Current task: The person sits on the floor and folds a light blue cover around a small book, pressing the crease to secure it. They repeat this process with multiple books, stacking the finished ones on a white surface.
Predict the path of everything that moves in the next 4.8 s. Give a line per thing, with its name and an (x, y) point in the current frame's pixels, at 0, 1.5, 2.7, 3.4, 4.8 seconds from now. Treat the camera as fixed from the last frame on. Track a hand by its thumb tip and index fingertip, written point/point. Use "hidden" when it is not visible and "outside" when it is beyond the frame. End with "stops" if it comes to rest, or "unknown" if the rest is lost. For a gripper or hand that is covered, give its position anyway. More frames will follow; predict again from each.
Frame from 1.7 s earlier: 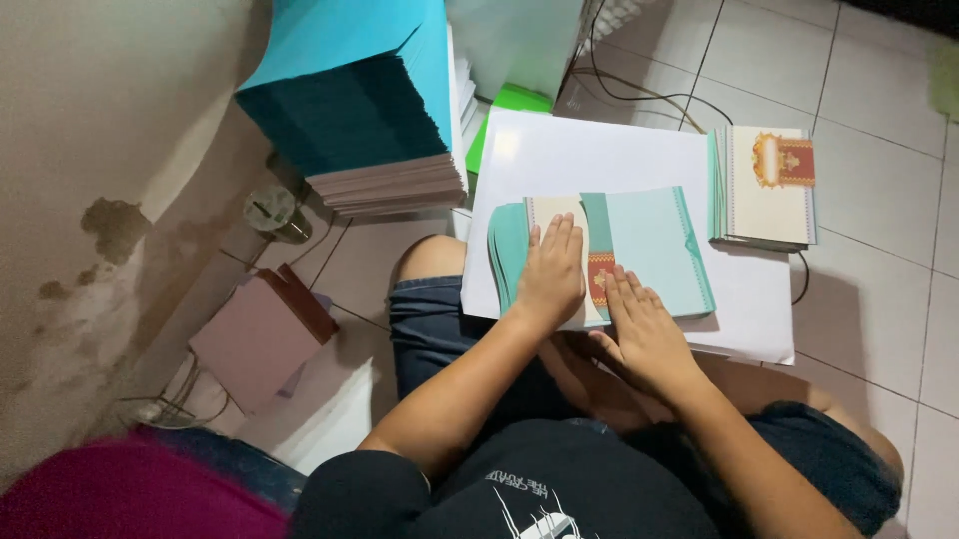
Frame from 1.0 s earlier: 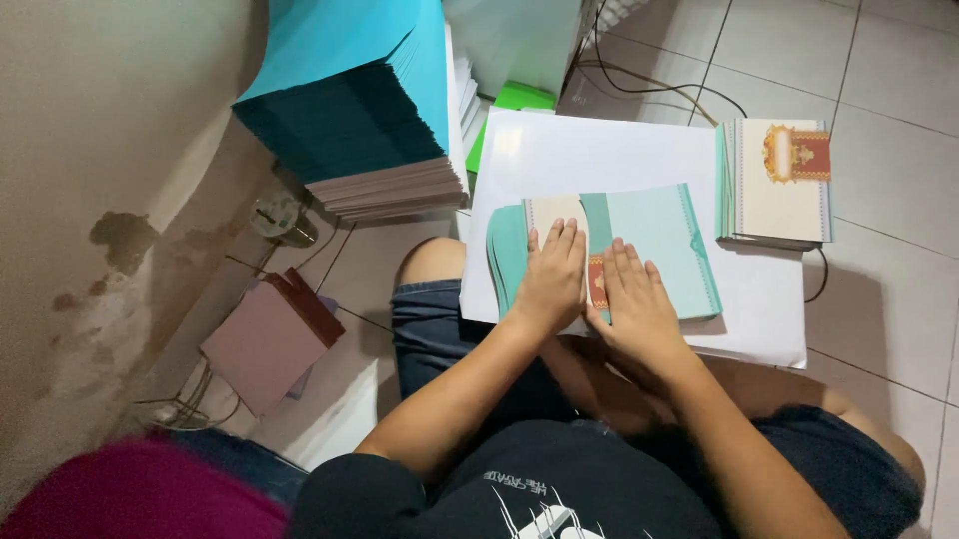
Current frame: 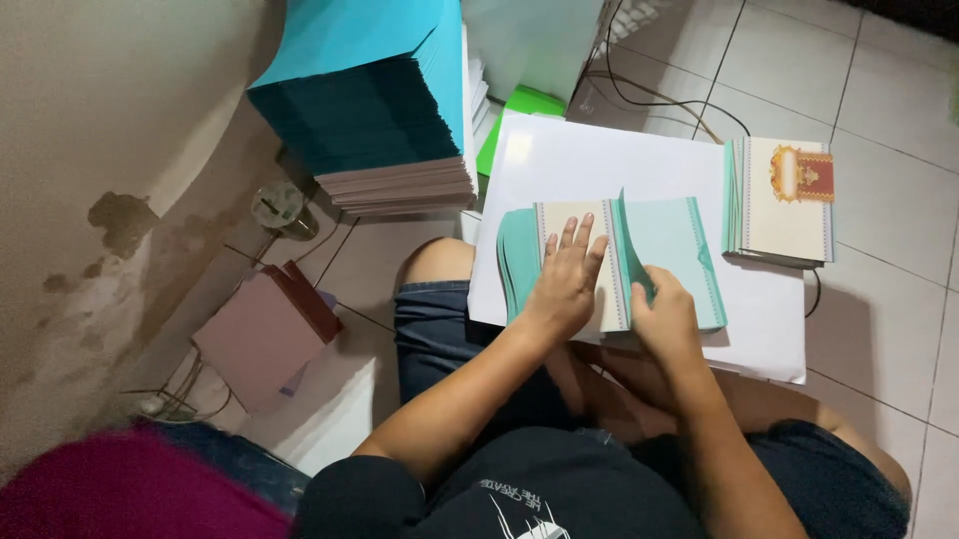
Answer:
cream and teal folded cover: (584, 265) (577, 266) (587, 265) (805, 186) hidden
stack of folded cream covers with gold emblem: (781, 201) (781, 201) (781, 201) (781, 201) (653, 261)
left hand: (583, 274)/(606, 241) (598, 273)/(603, 235) (595, 334)/(635, 318) (662, 397)/(661, 397) (622, 268)/(613, 229)
right hand: (637, 283)/(642, 271) (611, 314)/(618, 270) (654, 314)/(637, 257) (830, 227)/(836, 228) (726, 305)/(722, 233)

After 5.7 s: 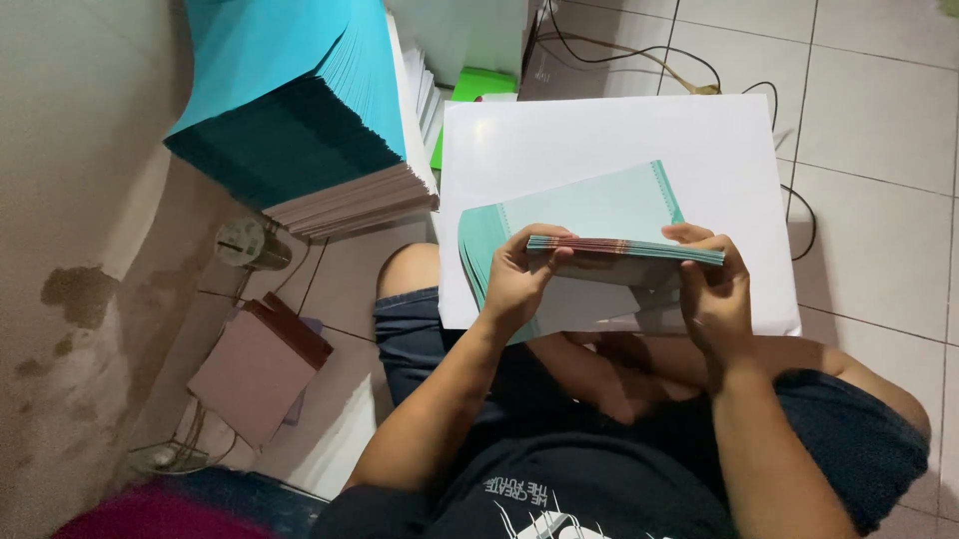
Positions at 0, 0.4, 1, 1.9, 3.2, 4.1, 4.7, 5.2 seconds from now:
stack of folded cream covers with gold emblem: (625, 259) (622, 251) (618, 253) (642, 242) (759, 139) (740, 134) (738, 144) (738, 144)
stack of unfolded light blue covers: (569, 222) (569, 222) (569, 222) (569, 222) (569, 222) (569, 222) (583, 254) (565, 255)
left hand: (573, 251)/(568, 233) (570, 243)/(567, 231) (570, 239)/(569, 234) (599, 239)/(597, 231) (709, 151)/(687, 143) (728, 148)/(686, 146) (484, 302)/(449, 273) (494, 293)/(456, 266)
right hand: (676, 261)/(682, 258) (590, 251)/(583, 236) (693, 258)/(697, 252) (634, 256)/(636, 255) (772, 158)/(775, 141) (766, 150)/(783, 133) (684, 266)/(705, 247) (652, 281)/(678, 260)

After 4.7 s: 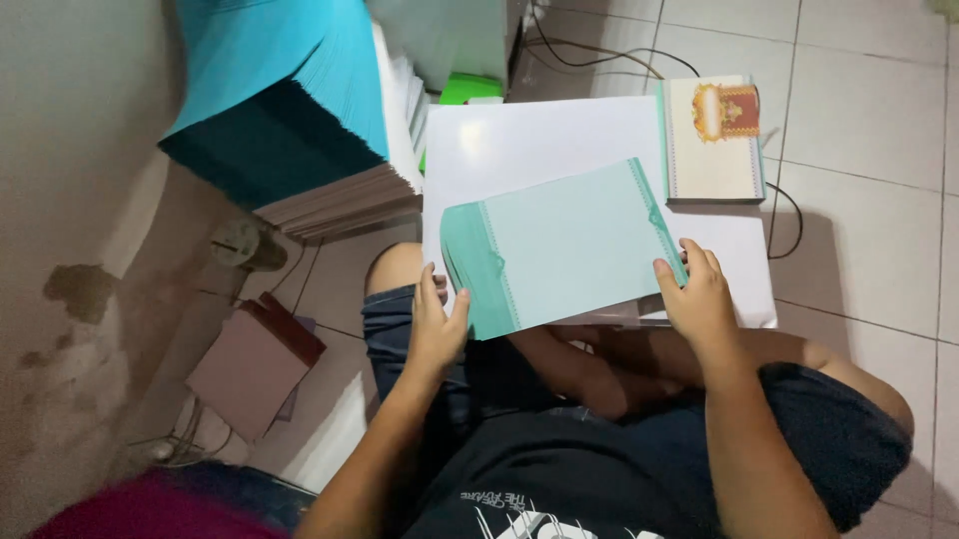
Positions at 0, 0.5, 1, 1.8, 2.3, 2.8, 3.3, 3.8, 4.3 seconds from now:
cream and teal folded cover: hidden hidden (560, 245) (533, 249) (533, 250) (543, 239) (520, 252) stops
left hand: (464, 295)/(430, 266) (474, 285)/(439, 261) (576, 272)/(572, 236) (559, 242)/(577, 239) (558, 239)/(578, 246) (514, 238)/(533, 225) (551, 265)/(549, 220) (546, 260)/(534, 218) (544, 258)/(534, 218)
right hand: (661, 261)/(683, 243) (629, 275)/(657, 255) (628, 278)/(658, 250) (553, 318)/(553, 270) (568, 320)/(557, 280) (575, 298)/(571, 253) (562, 300)/(560, 256) (548, 240)/(546, 198) (553, 256)/(551, 214)

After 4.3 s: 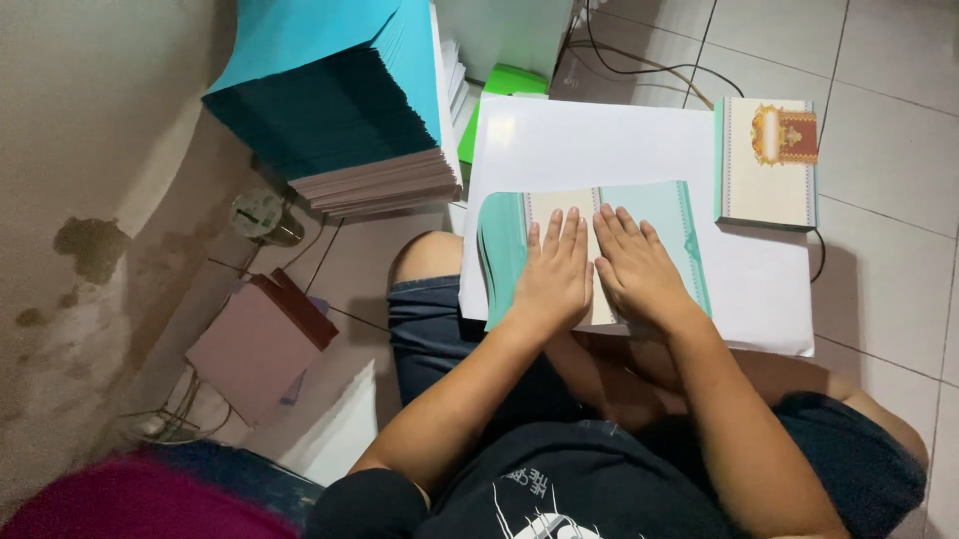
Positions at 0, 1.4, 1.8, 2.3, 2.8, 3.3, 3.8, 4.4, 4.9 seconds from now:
left hand: (591, 264)/(584, 222) (536, 211)/(533, 199) (569, 254)/(566, 218) (584, 265)/(586, 227) (582, 260)/(582, 219) (580, 261)/(580, 218) (563, 266)/(571, 221) (572, 268)/(607, 256) (573, 266)/(595, 219)
right hand: (595, 263)/(595, 220) (661, 276)/(647, 257) (628, 294)/(615, 258) (616, 280)/(589, 237) (620, 313)/(604, 270) (602, 242)/(584, 205) (594, 327)/(608, 281) (624, 280)/(625, 252) (600, 315)/(603, 273)

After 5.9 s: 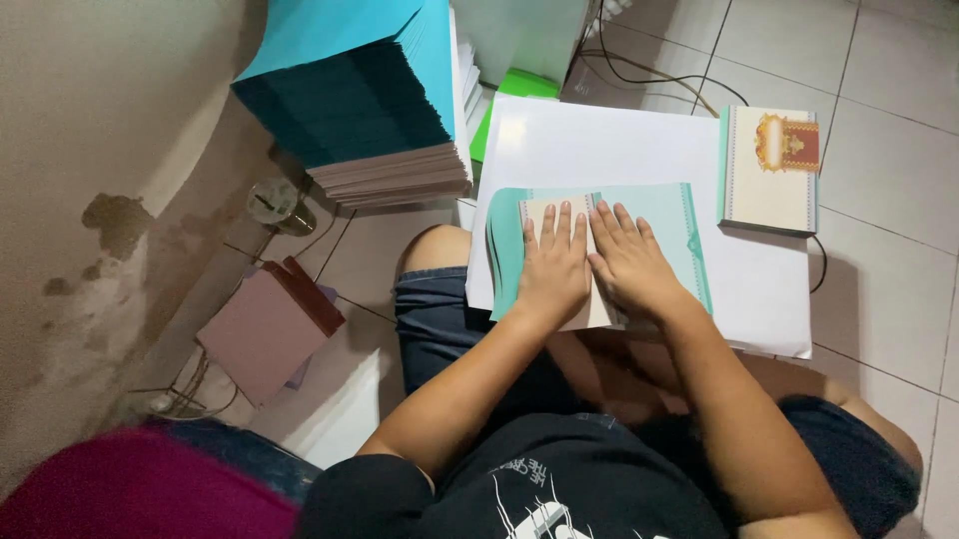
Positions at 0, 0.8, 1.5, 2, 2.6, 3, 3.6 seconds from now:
cream and teal folded cover: (566, 260) (566, 261) (567, 262) (571, 257) (615, 282) (825, 155) (776, 171)
left hand: (586, 259)/(582, 219) (581, 255)/(578, 215) (580, 254)/(578, 214) (607, 346)/(615, 271) (633, 394)/(672, 301) (630, 268)/(652, 239) (628, 278)/(626, 238)
right hand: (588, 258)/(592, 215) (589, 237)/(591, 197) (584, 231)/(587, 192) (631, 255)/(633, 214) (628, 306)/(641, 265) (836, 213)/(842, 227) (801, 207)/(809, 213)

